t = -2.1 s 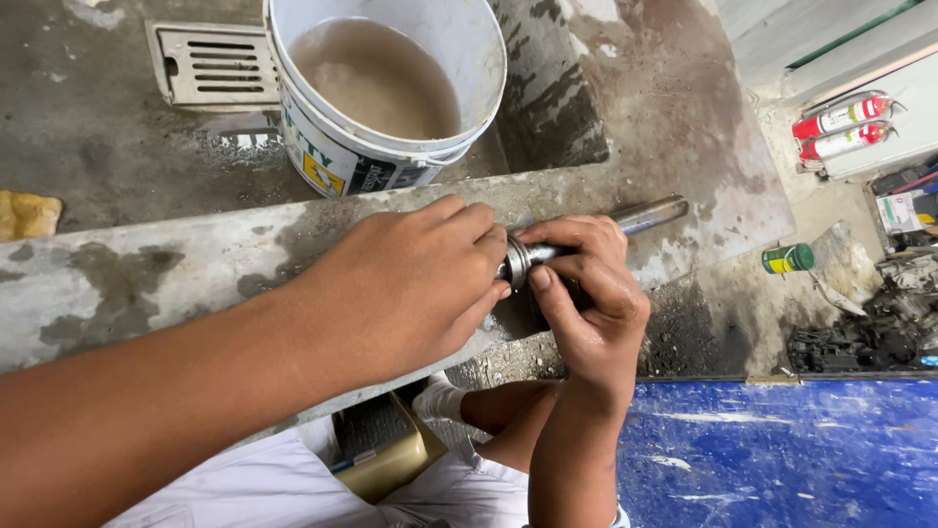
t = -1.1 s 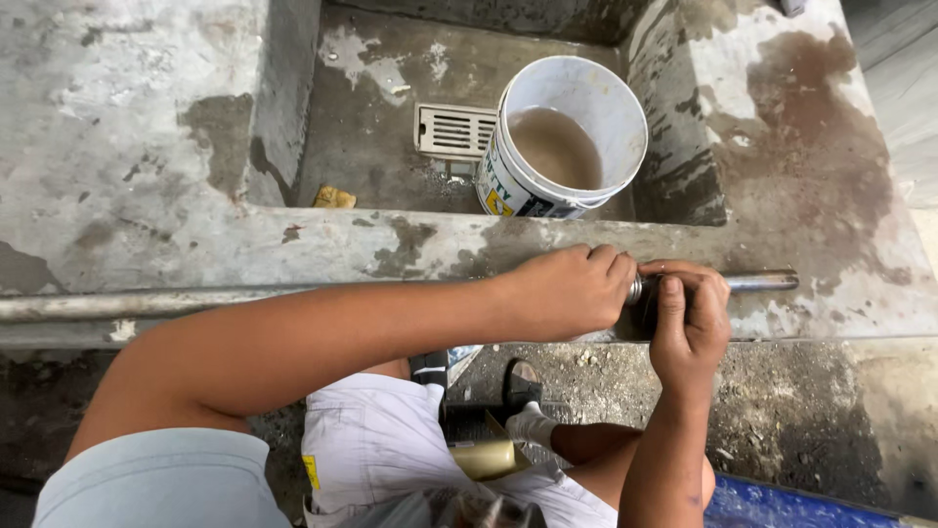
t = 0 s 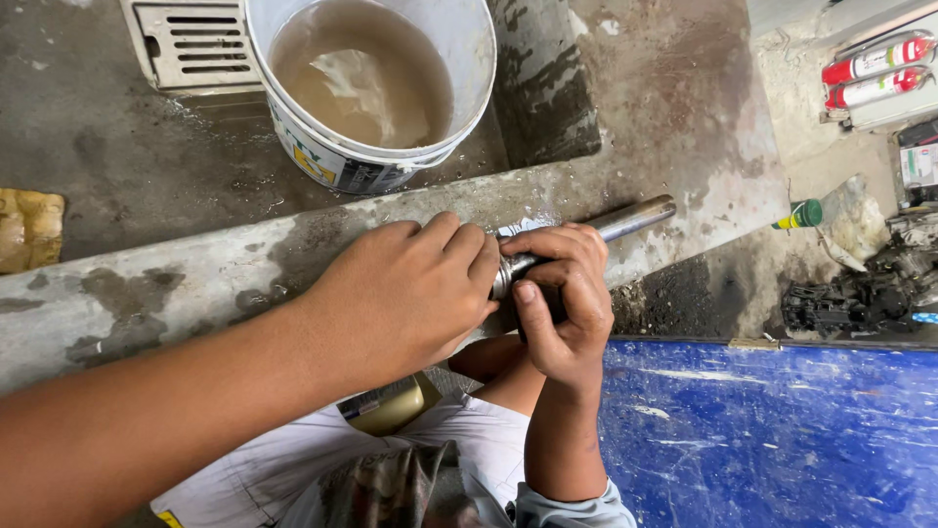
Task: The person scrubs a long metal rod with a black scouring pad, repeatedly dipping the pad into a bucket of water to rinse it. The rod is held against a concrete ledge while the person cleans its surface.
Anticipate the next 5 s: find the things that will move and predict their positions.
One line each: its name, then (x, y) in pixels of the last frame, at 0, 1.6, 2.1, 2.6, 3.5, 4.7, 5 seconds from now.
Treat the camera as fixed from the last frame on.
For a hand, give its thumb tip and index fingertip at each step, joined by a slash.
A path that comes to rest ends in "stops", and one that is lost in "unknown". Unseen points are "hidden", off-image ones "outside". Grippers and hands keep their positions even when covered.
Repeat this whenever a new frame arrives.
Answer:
long metal rod with collar: (501, 270) (480, 292) hidden hidden (492, 274) (498, 292) (500, 289)
black scouring pad: (550, 299) hidden hidden hidden (560, 282) (564, 273) (547, 302)
left hand: (483, 317)/(474, 253) (470, 335)/(442, 285) unknown
right hand: (521, 281)/(530, 283) (576, 430)/(566, 428) (518, 433)/(509, 439) (655, 409)/(643, 402) (581, 275)/(582, 264) (581, 284)/(576, 237) (554, 286)/(567, 270)

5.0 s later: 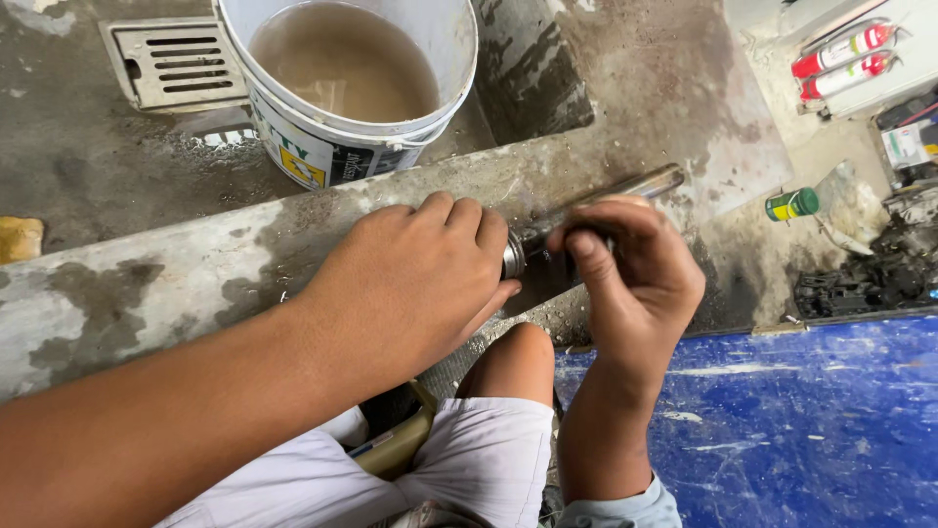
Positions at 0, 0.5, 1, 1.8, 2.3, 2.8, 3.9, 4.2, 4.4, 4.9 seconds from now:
long metal rod with collar: (513, 254) (507, 238) (508, 236) (513, 232) (516, 236) (516, 233) (511, 232) (513, 233) stops
black scouring pad: (569, 261) (546, 260) (550, 258) (550, 265) (554, 270) (556, 267) (556, 268) (556, 270) (556, 270) (555, 278)
left hand: (508, 297)/(469, 244) (503, 285)/(465, 232) (482, 278)/(461, 220) (454, 269)/(462, 217) (453, 275)/(461, 223) (454, 272)/(460, 228) (452, 281)/(454, 234) (460, 280)/(460, 232) stops
right hand: (574, 241)/(587, 222) (535, 246)/(541, 245) (524, 244)/(532, 241) (519, 241)/(527, 247) (521, 248)/(529, 256) (520, 248)/(528, 249) (519, 247)/(530, 253) (521, 251)/(533, 252) stops

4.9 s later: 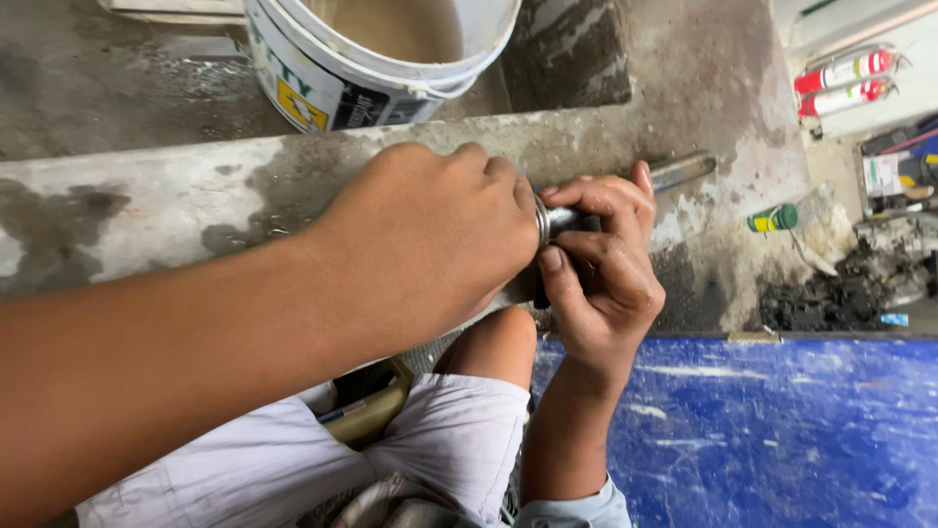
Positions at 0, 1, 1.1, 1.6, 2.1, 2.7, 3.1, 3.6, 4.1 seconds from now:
left hand: (478, 268)/(482, 208) (481, 259)/(486, 199) (490, 265)/(492, 204) (486, 272)/(488, 200) (489, 272)/(480, 213) (476, 256)/(484, 203) (470, 254)/(474, 224) stops

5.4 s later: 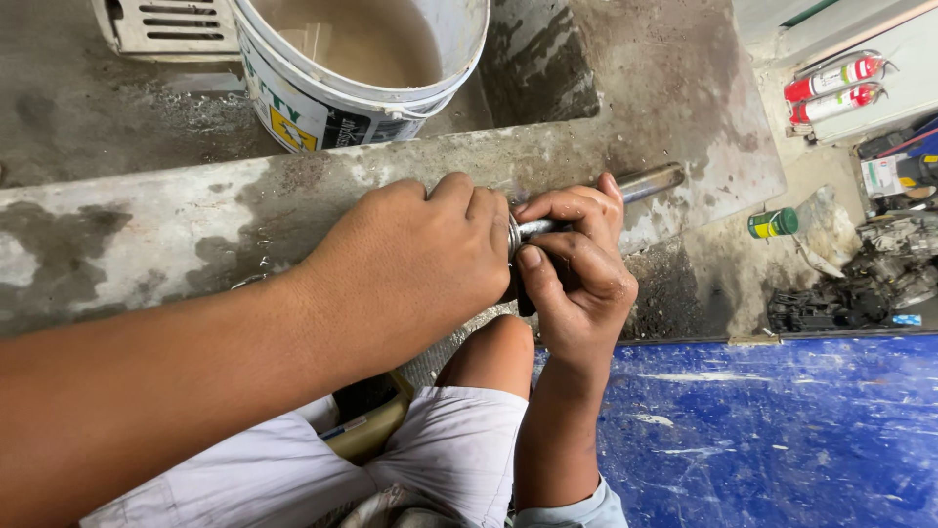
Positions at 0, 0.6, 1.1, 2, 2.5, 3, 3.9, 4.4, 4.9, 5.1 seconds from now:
long metal rod with collar: (514, 235) (506, 243) (509, 256) (515, 263) stops
black scouring pad: (528, 290) (555, 279) (553, 292) (553, 295) (534, 311) (533, 317) (534, 317) (532, 317) (533, 308) (534, 307)
left hand: (448, 260)/(453, 227) (496, 285)/(476, 235) (498, 295)/(487, 238) (496, 304)/(496, 244) (496, 300)/(494, 245) (496, 301)/(493, 247) (495, 304)/(492, 251) (500, 304)/(495, 248) (499, 304)/(494, 243) (499, 302)/(497, 235)
right hand: (519, 249)/(527, 251) (524, 254)/(528, 254) (524, 271)/(533, 272) (529, 267)/(536, 272) (525, 273)/(532, 277) (525, 272)/(532, 280) (525, 275)/(528, 276) (529, 271)/(533, 273) stops

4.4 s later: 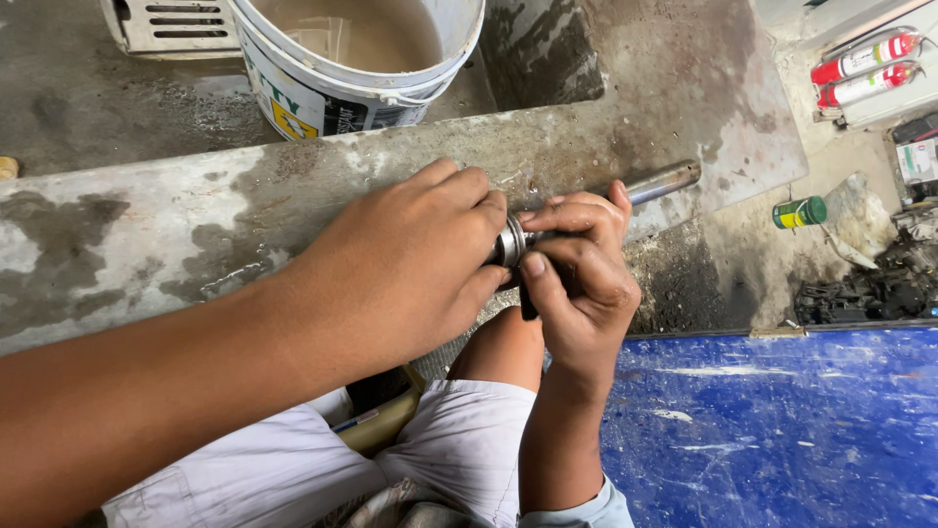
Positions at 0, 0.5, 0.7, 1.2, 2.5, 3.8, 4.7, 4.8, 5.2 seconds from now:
long metal rod with collar: (513, 242) (511, 239) (510, 243) (511, 244) (513, 243) (503, 233) (506, 215) stops
black scouring pad: (529, 299) (530, 290) (531, 288) (531, 299) (529, 303) (561, 238) (527, 269) (527, 264) (527, 273)
left hand: (494, 285)/(489, 227) (493, 284)/(487, 223) (493, 282)/(491, 214) (493, 288)/(490, 219) (493, 286)/(489, 223) (479, 276)/(478, 203) (447, 246)/(471, 181) (446, 247)/(470, 185) (452, 255)/(467, 203)
right hand: (526, 252)/(530, 254) (529, 246)/(532, 246) (523, 250)/(529, 248) (521, 256)/(524, 253) (523, 256)/(527, 253) (550, 208)/(544, 207) (513, 232)/(521, 226) stops

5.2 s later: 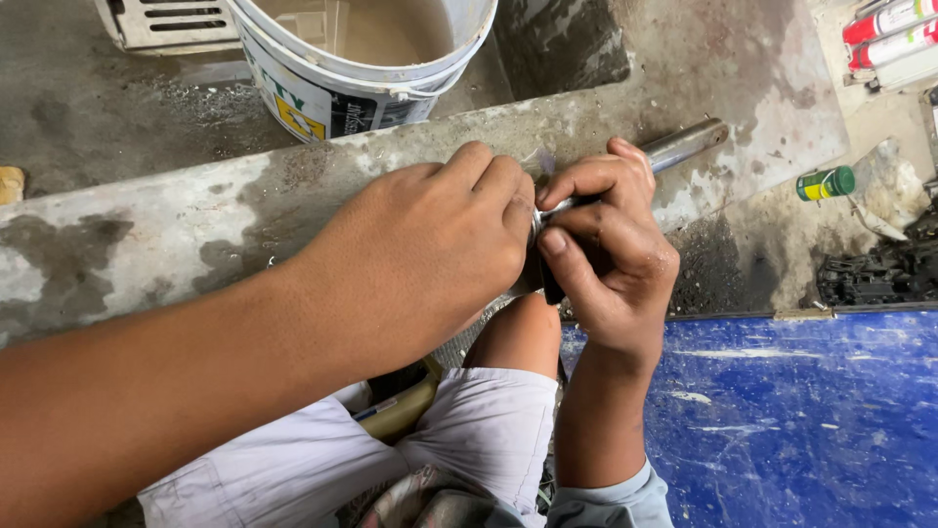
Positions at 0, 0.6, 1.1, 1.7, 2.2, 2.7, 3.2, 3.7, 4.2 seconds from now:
black scouring pad: (554, 279) (558, 285) (556, 276) (556, 278) (556, 260) (552, 266) stops
left hand: (473, 261)/(488, 205) (478, 262)/(498, 203) (479, 263)/(496, 204) (482, 269)/(499, 204) (494, 266)/(503, 207) (492, 268)/(495, 208) (505, 271)/(501, 209) (507, 268)/(501, 201) (481, 263)/(492, 216)

